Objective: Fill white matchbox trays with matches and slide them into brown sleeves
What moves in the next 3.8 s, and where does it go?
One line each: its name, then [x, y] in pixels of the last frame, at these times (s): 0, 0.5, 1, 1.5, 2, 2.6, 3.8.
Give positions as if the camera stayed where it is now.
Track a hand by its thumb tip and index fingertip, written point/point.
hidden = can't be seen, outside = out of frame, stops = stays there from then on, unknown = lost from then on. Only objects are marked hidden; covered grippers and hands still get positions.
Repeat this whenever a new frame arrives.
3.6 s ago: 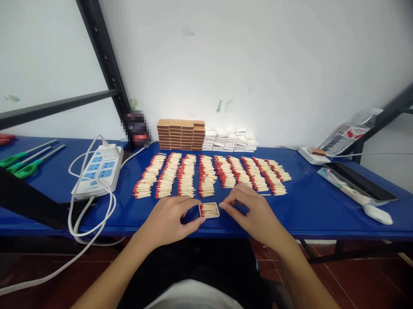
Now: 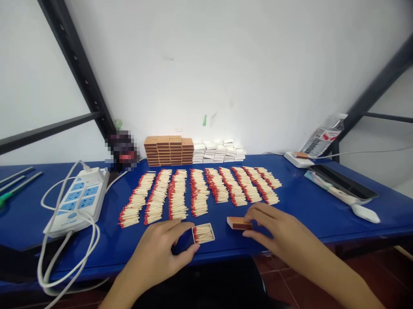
brown matchbox sleeve: [239, 223] [223, 231] [222, 227] [220, 225] [221, 228] [223, 233] [205, 246]
left hand: [194, 242]/[196, 227] [197, 243]/[196, 228] [192, 238]/[195, 220] [192, 241]/[193, 223] [193, 247]/[192, 227] [194, 250]/[192, 228] [211, 272]/[204, 231]
right hand: [246, 227]/[245, 224] [226, 240]/[223, 224] [225, 238]/[223, 219] [223, 235]/[224, 214] [224, 239]/[221, 214] [224, 247]/[221, 219] [213, 259]/[206, 219]

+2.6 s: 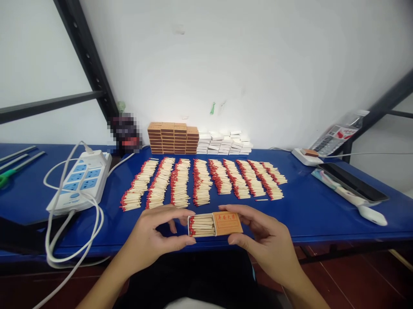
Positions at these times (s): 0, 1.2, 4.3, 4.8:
brown matchbox sleeve: [228, 223] [207, 236] [254, 148] [254, 148]
white matchbox tray: hidden hidden [260, 138] [205, 217]
left hand: [195, 238]/[194, 217] [211, 259]/[206, 220] unknown
right hand: [225, 237]/[224, 210] [213, 248]/[208, 209] [264, 140]/[265, 144] [212, 222]/[209, 223]

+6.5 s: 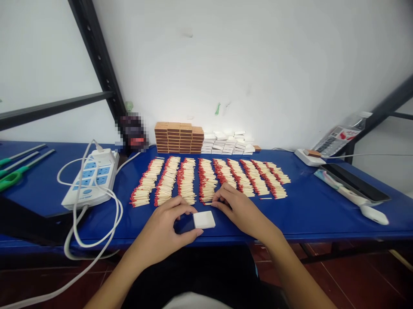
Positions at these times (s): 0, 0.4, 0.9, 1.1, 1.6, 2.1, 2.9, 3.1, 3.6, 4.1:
few red-tipped matches: [209, 203] [210, 205] [208, 209] [205, 217] [205, 219] [206, 223] [206, 224] [206, 226] [208, 226] hidden
right hand: [214, 201]/[215, 205] [214, 202]/[215, 206] [213, 205]/[214, 210] [210, 213]/[211, 216] [213, 217]/[211, 220] [211, 221]/[212, 225] [211, 217]/[211, 221] [209, 218]/[210, 221] [212, 219]/[210, 226] [217, 201]/[215, 203]

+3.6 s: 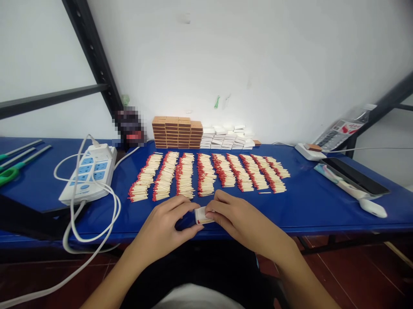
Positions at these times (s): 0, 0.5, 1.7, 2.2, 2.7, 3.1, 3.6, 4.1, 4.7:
left hand: [199, 225]/[201, 212] [198, 220]/[199, 208] [198, 221]/[199, 209] [198, 221]/[199, 209] [198, 221]/[199, 209] [198, 221]/[199, 209] [198, 221]/[199, 209] [198, 222]/[199, 209] [197, 218]/[197, 203]
right hand: [210, 213]/[208, 220] [215, 195]/[213, 198] [212, 195]/[207, 196] [212, 195]/[207, 194] [211, 194]/[210, 195] [211, 194]/[212, 198] [217, 197]/[215, 201] [215, 197]/[216, 200] [214, 202]/[215, 206]

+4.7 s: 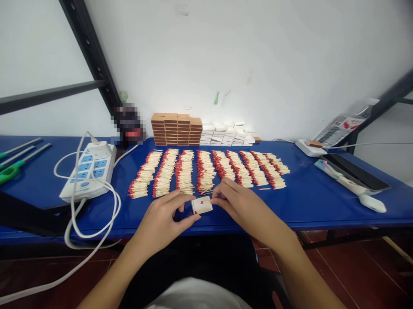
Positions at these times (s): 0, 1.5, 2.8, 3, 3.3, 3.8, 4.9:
few red-tipped matches: hidden [209, 194] [203, 208] [203, 208] [204, 209] hidden hidden
right hand: [213, 198]/[215, 202] [215, 191]/[214, 195] [209, 203]/[209, 206] [209, 205]/[209, 208] [210, 206]/[210, 209] [211, 201]/[209, 203] [217, 195]/[218, 197]

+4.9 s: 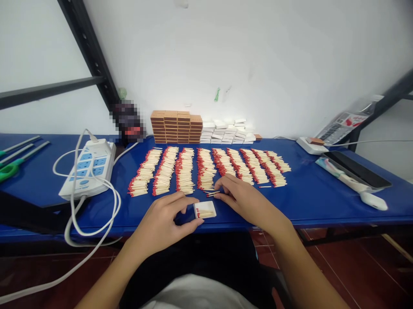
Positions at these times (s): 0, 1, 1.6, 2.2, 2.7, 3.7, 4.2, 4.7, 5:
few red-tipped matches: [212, 193] [204, 206] hidden hidden hidden hidden hidden hidden hidden
few red-tipped matches: hidden hidden [208, 191] [208, 191] [206, 199] hidden hidden hidden hidden
right hand: [217, 193]/[218, 195] [208, 204]/[209, 206] [216, 192]/[218, 196] [214, 190]/[215, 193] [215, 197]/[216, 200] [215, 189]/[215, 193] [221, 190]/[224, 196] [220, 189]/[220, 196] [216, 192]/[218, 196]

